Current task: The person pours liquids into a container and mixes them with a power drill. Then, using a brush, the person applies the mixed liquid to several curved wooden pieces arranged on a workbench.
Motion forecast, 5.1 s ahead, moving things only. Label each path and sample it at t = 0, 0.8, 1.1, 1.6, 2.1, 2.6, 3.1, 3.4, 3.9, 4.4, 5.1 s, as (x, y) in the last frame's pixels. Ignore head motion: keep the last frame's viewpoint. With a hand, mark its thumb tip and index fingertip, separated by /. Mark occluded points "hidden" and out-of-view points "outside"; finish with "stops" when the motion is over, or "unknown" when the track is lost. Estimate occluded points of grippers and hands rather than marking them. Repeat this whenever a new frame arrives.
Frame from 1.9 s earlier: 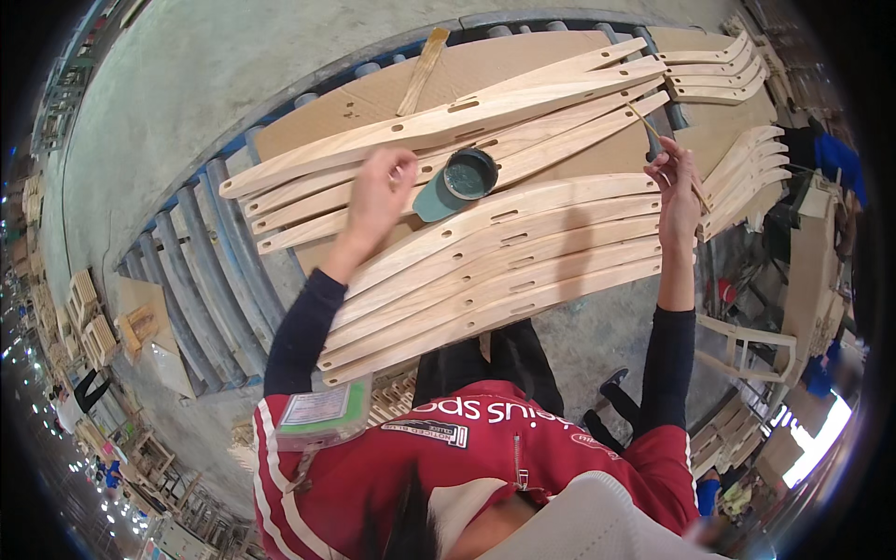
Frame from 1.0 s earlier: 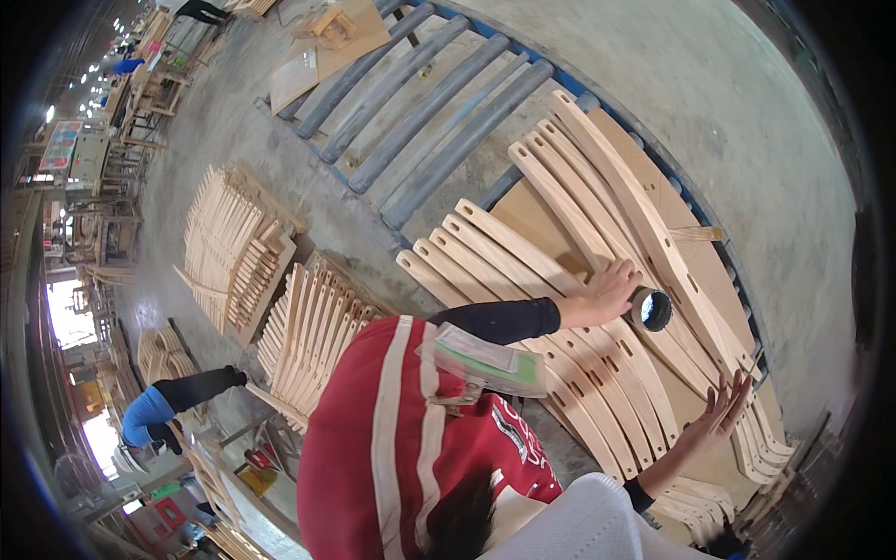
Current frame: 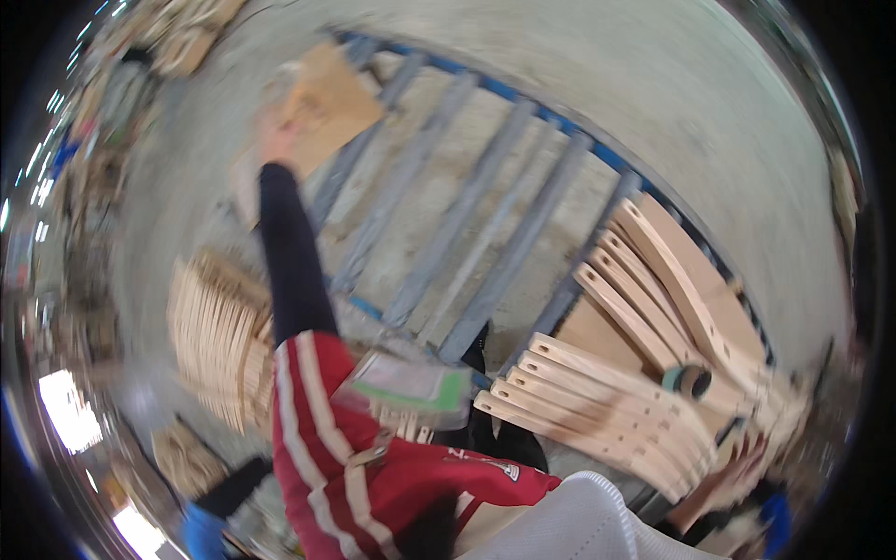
cup with green base tab: (687, 381) (687, 381) (687, 381) (687, 381) (687, 381) (689, 362) (690, 431) (654, 490) (621, 461) (604, 411) (612, 417)
thin glue brush: hidden (747, 413) (764, 368) (752, 313) (744, 306) hidden hidden hidden hidden hidden hidden
glue-crusted wooden holder: (295, 98) (616, 73) (752, 263) (752, 308) (746, 312) (746, 312) (746, 312) (746, 312) hidden hidden hidden
bottle of yellow liquid: hidden hidden hidden hidden hidden hidden hidden hidden hidden (627, 376) (653, 410)
left hand: (296, 120)/(275, 108) (576, 36)/(556, 33) (752, 240)/(742, 230) (752, 301)/(740, 293) (735, 310)/(727, 289) (660, 361)/(664, 333) (658, 415)/(654, 405) (621, 491)/(623, 487) (602, 464)/(601, 461) (592, 410)/(591, 407) (602, 417)/(602, 412)
right hand: (764, 448)/(766, 435) (749, 434)/(748, 422) (768, 386)/(763, 379) (758, 317)/(754, 324) (749, 312)/(743, 314) (706, 475)/(701, 473) (571, 514)/(565, 513) (588, 528)/(579, 530) (611, 504)/(609, 501) (617, 387)/(631, 376) (647, 411)/(658, 406)

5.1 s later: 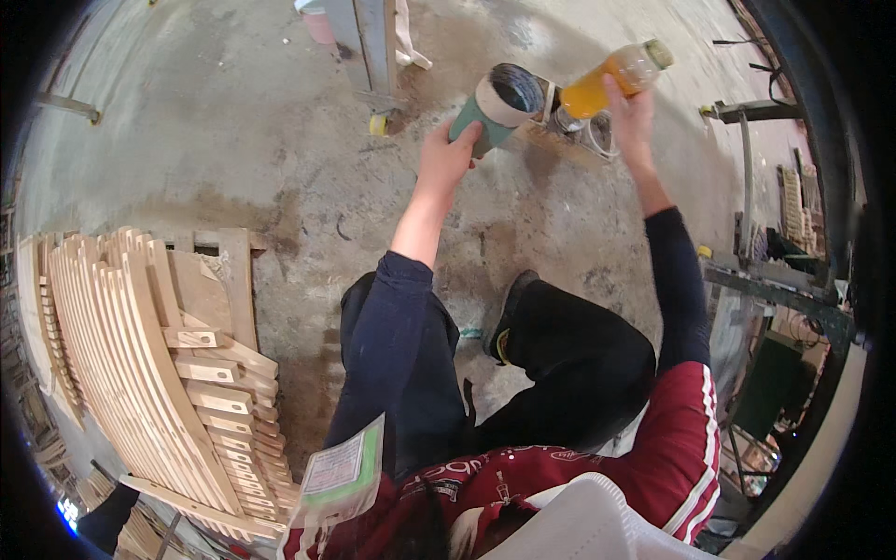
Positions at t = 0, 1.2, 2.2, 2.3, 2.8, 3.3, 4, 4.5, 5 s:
cup with green base tab: (501, 102) (578, 155) (574, 157) (574, 156) stops
bottle of yellow liquid: (613, 78) (700, 127) (698, 131) (698, 129) (697, 127) (693, 122) (684, 120) stops
left hand: (478, 125)/(479, 129) (549, 160)/(550, 149) stops
right hand: (599, 81)/(619, 71) (714, 150)/(679, 104) (711, 153)/(676, 109) (712, 152)/(676, 109) (710, 149)/(674, 107) (710, 147)/(669, 104) (709, 141)/(667, 98) stops

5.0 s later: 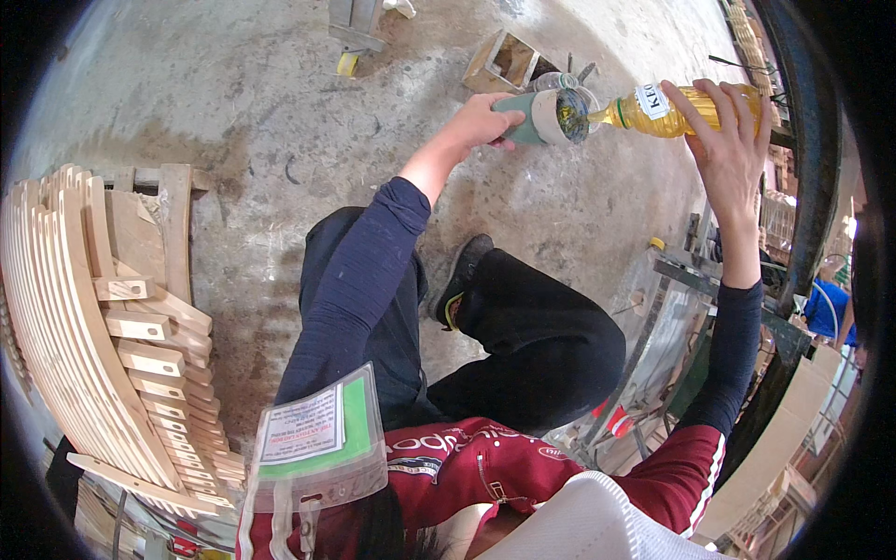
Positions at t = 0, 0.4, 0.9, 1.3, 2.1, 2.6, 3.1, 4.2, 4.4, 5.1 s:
cup with green base tab: (552, 116) (552, 114) (551, 114) (553, 114) (551, 113) (534, 102) (519, 84) stops
bottle of yellow liquid: (679, 109) (679, 105) (687, 101) (694, 107) (697, 116) (644, 126) (610, 121) (568, 113) stops
left hand: (525, 116)/(525, 108) (523, 113)/(524, 104) (522, 113)/(523, 103) (523, 113)/(525, 104) (520, 111)/(521, 100) (498, 88)/(501, 90) (483, 77)/(482, 79) stops
right hand: (698, 133)/(669, 85) (698, 129)/(668, 80) (707, 123)/(678, 74) (712, 129)/(683, 79) (707, 136)/(688, 88) (638, 151)/(661, 112) (580, 139)/(619, 112) (560, 136)/(584, 101) stops

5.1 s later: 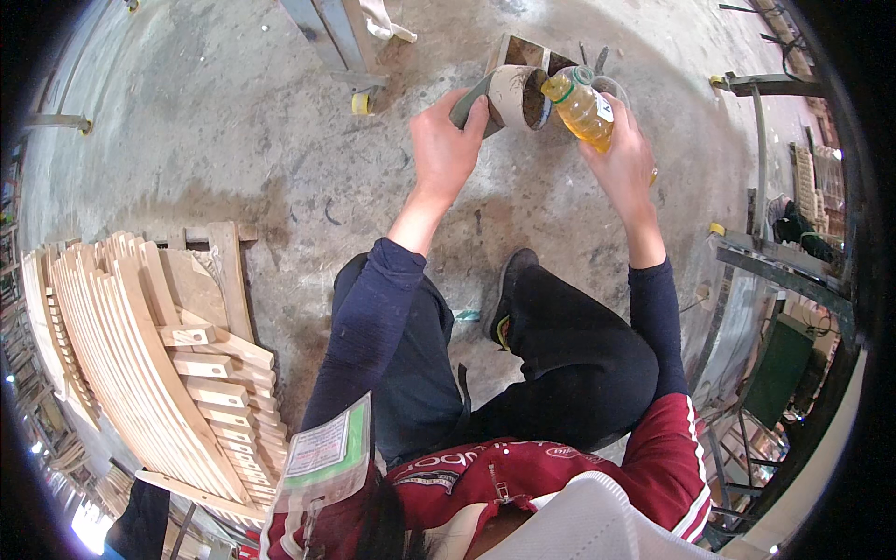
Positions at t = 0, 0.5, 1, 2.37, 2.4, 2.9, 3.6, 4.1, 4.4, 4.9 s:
cup with green base tab: (512, 98) (513, 102) (456, 70) (493, 97) (500, 98) (531, 100) (528, 97) (527, 98) (521, 92) (507, 81)
bottle of yellow liquid: (585, 112) (587, 109) (577, 59) (529, 53) stops
bottle of clear liquid: hidden hidden hidden (604, 74) (607, 71) (644, 58) (646, 60) (643, 64) (624, 76) (603, 83)
left hand: (482, 100)/(475, 96) (485, 104)/(480, 98) (418, 83)/(421, 83) (453, 101)/(455, 103) (459, 102)/(460, 104) (489, 100)/(494, 101) (486, 99)/(490, 99) (487, 96)/(491, 99) (481, 94)/(484, 97) (464, 91)/(471, 93)
right hand: (587, 140)/(603, 96) (591, 137)/(606, 96) (558, 67)/(580, 58) (578, 78)/(618, 59) (583, 77)/(623, 54) (630, 72)/(633, 33) (631, 72)/(636, 37) (631, 75)/(649, 39) (610, 88)/(642, 49) (577, 102)/(619, 64)

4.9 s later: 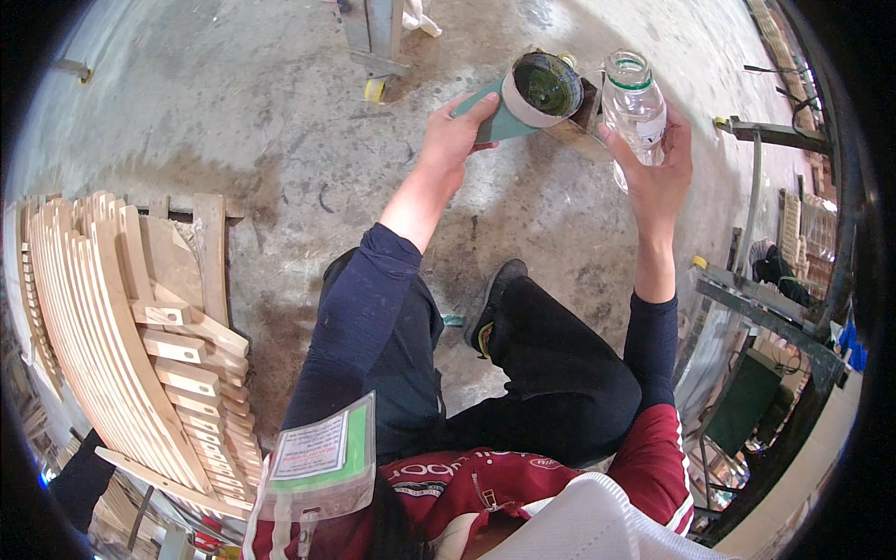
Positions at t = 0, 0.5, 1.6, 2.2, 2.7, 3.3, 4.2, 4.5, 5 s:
cup with green base tab: (536, 94) (522, 90) (534, 99) (526, 88) (595, 118) (657, 352) (604, 388) stops
bottle of clear liquid: (634, 115) (622, 111) (606, 126) (612, 105) (595, 89) stops
left hand: (493, 95)/(496, 99) (488, 91)/(492, 97) (499, 96)/(494, 94) (473, 91)/(472, 90) (489, 91)/(485, 89) (630, 292)/(621, 296) (564, 357)/(560, 353) (554, 356)/(550, 350) (650, 308)/(648, 304)
right hand: (606, 129)/(652, 100) (605, 126)/(639, 87) (598, 145)/(625, 106) (597, 104)/(623, 100) (555, 168)/(572, 151) (494, 439)/(495, 450) (458, 423)/(468, 454) (468, 433)/(456, 448) (575, 419)/(591, 410)

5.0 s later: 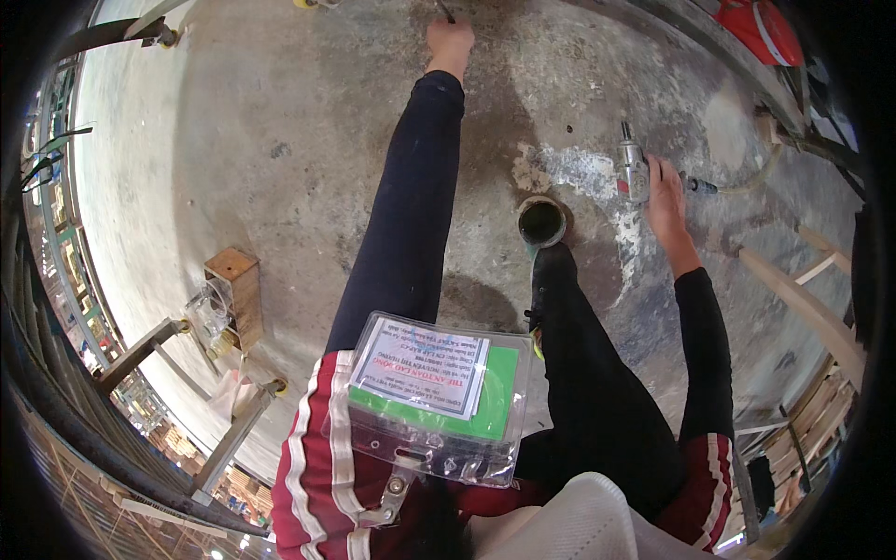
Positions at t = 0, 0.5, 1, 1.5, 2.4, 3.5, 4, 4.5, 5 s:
silver pneumatic drill: (634, 172) (645, 225) (666, 371) (603, 328) (586, 293) (569, 314) stops
metal mixing rod: (447, 14) (513, 238) (551, 279) (544, 237) (552, 240) (533, 254) (595, 281) (587, 268) (578, 266)
left hand: (456, 21)/(454, 21) (495, 241)/(499, 259) (532, 270)/(536, 286) (556, 216)/(565, 226) (558, 215)/(566, 223) (551, 255)/(582, 272) (543, 259)/(573, 270) (541, 254)/(573, 273) (548, 257)/(574, 278)
right hand: (656, 191)/(651, 156) (651, 229)/(661, 201) (648, 337)/(664, 321) (610, 349)/(622, 298) (605, 314)/(610, 284) (597, 324)/(604, 297) (587, 324)/(596, 307) stops

